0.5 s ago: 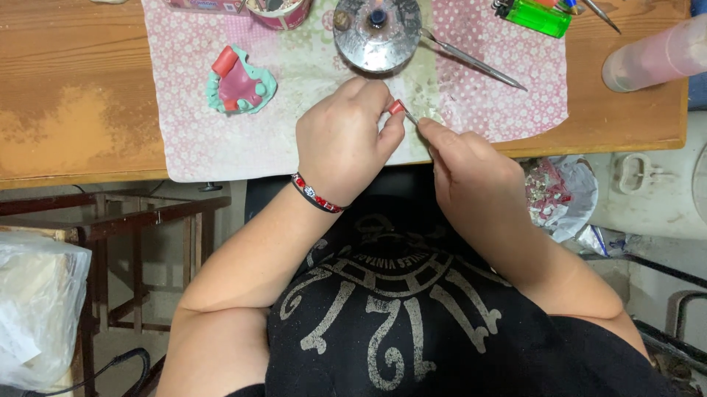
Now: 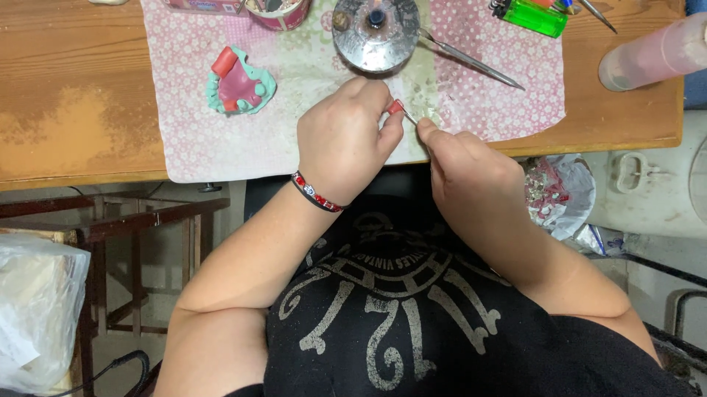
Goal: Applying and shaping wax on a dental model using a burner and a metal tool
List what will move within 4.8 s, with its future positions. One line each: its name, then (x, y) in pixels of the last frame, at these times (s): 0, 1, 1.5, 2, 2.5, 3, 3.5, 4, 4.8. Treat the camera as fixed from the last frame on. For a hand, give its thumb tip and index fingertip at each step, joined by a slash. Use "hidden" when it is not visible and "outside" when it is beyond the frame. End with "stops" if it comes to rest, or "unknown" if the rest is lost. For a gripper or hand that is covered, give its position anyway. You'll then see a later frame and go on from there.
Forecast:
metal scalpel: (411, 119) (410, 118) (439, 106) (436, 98) (500, 46) (510, 54) stops
small red wax piece: (395, 108) (395, 108) (380, 113) (380, 113) (380, 113) (380, 113) (378, 118) (364, 138) (390, 10)
left hand: (395, 107)/(375, 115) (393, 110)/(378, 116) (384, 130)/(364, 110) (388, 90)/(372, 93) unknown
right hand: (436, 147)/(424, 124) (431, 145)/(419, 121) (447, 122)/(455, 113) (455, 108)/(463, 99) (509, 46)/(512, 44) (466, 71)/(466, 81) (381, 120)/(378, 107) (354, 142)/(355, 123) (389, 13)/outside

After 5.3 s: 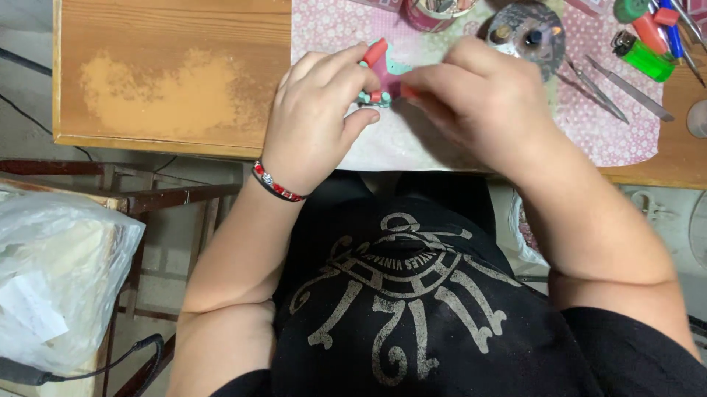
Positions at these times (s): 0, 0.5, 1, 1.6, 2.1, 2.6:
small red wax piece: (408, 90) (393, 93) hidden hidden (395, 91) (419, 74)
left hand: (375, 119)/(368, 97) (367, 106)/(366, 88) (367, 101)/(368, 86) (368, 107)/(364, 76) (369, 118)/(383, 43) (404, 117)/(388, 5)
right hand: (409, 87)/(411, 79) (390, 85)/(397, 77) (397, 87)/(399, 82) (403, 100)/(391, 68) (412, 93)/(412, 71) outside

